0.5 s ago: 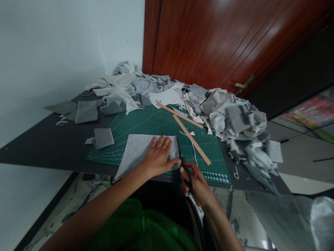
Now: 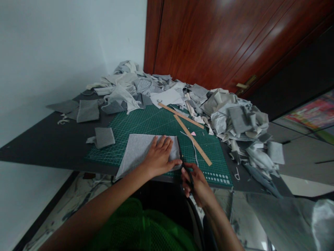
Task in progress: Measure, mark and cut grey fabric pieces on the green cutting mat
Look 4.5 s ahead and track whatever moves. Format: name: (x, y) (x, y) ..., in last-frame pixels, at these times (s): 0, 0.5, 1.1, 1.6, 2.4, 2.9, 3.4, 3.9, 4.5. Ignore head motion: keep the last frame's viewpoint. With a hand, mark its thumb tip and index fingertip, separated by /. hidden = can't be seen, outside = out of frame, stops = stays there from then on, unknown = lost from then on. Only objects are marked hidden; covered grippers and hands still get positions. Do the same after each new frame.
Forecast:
black scissors: (185, 167) (184, 166) (184, 166) (184, 167) (184, 167) (185, 166) (184, 165) (184, 165) (192, 178)
left hand: (181, 161)/(174, 142) (181, 160)/(174, 142) (181, 161)/(175, 141) (181, 160)/(174, 142) (181, 161)/(174, 142) (181, 161)/(173, 143) (180, 161)/(174, 142) (181, 162)/(174, 142) (178, 158)/(171, 155)
right hand: (182, 167)/(183, 166) (181, 168)/(182, 167) (182, 168)/(183, 167) (181, 168)/(181, 167) (180, 169)/(181, 167) (182, 167)/(183, 167) (181, 165)/(182, 164) (181, 166)/(181, 164) (196, 186)/(192, 180)

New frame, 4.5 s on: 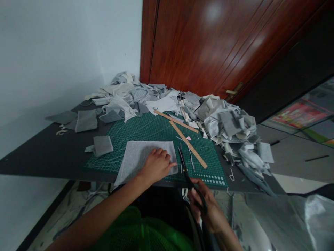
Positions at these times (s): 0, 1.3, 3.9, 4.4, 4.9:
black scissors: (188, 181) (185, 193) (173, 208) stops
light grey rectangular fabric piece: (148, 160) (151, 154) (155, 148) stops
left hand: (175, 163)/(168, 160) (151, 161)/(158, 155) (162, 172)/(167, 170) stops
right hand: (191, 188)/(189, 183) (192, 202)/(186, 197) (171, 227)/(169, 212) (174, 232)/(169, 217) (172, 234)/(170, 216)

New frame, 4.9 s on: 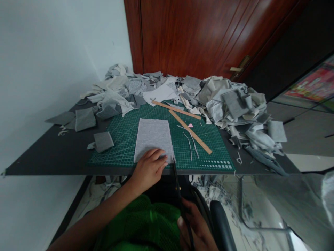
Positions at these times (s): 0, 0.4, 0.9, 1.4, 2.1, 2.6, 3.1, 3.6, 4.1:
black scissors: (178, 196) (179, 196) (179, 196) (178, 190) (178, 187) stops
left hand: (164, 163)/(169, 160) (164, 163)/(169, 161) (165, 163)/(169, 161) (164, 163)/(169, 160) (165, 163)/(169, 160) (164, 161)/(162, 149) stops
right hand: (178, 217)/(176, 201) (176, 217)/(174, 202) (177, 216)/(175, 203) (180, 206)/(177, 197) (177, 199)/(175, 192) (179, 199)/(177, 192) (180, 200)/(178, 193) (178, 201)/(178, 193) (177, 202)/(177, 193)

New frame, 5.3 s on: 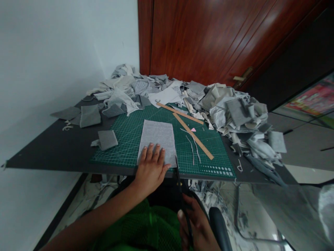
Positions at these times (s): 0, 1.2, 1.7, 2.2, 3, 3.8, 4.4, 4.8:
black scissors: (181, 192) (185, 182) (184, 183) (184, 183) (184, 183) (187, 187) (186, 180) (185, 179)
light grey rectangular fabric piece: (158, 143) (159, 148) (159, 148) (159, 148) (159, 148) (160, 154) stops
left hand: (167, 165)/(164, 151) (163, 142)/(163, 134) (163, 142)/(163, 134) (163, 143)/(163, 134) (164, 143)/(163, 134) (165, 148)/(164, 138) stops
right hand: (180, 207)/(179, 197) (187, 193)/(184, 187) (185, 194)/(183, 186) (186, 195)/(183, 187) (185, 195)/(183, 186) (192, 198)/(187, 192) (187, 186)/(185, 180) (185, 186)/(184, 179)

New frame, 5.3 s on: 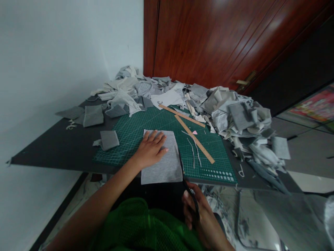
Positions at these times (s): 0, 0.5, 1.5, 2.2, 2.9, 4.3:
right hand: (185, 191)/(185, 183) (185, 192)/(185, 183) (186, 194)/(184, 183) (185, 194)/(185, 184) (186, 185)/(186, 181) (182, 183)/(182, 177)

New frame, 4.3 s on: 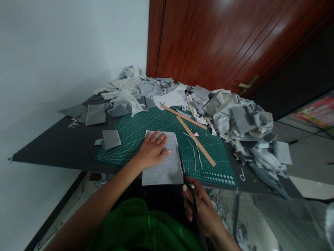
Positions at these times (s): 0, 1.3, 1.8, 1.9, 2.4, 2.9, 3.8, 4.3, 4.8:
black scissors: (185, 178) (186, 177) (184, 170) stops
right hand: (184, 185)/(183, 179) (185, 182)/(185, 178) (183, 174)/(183, 173) stops

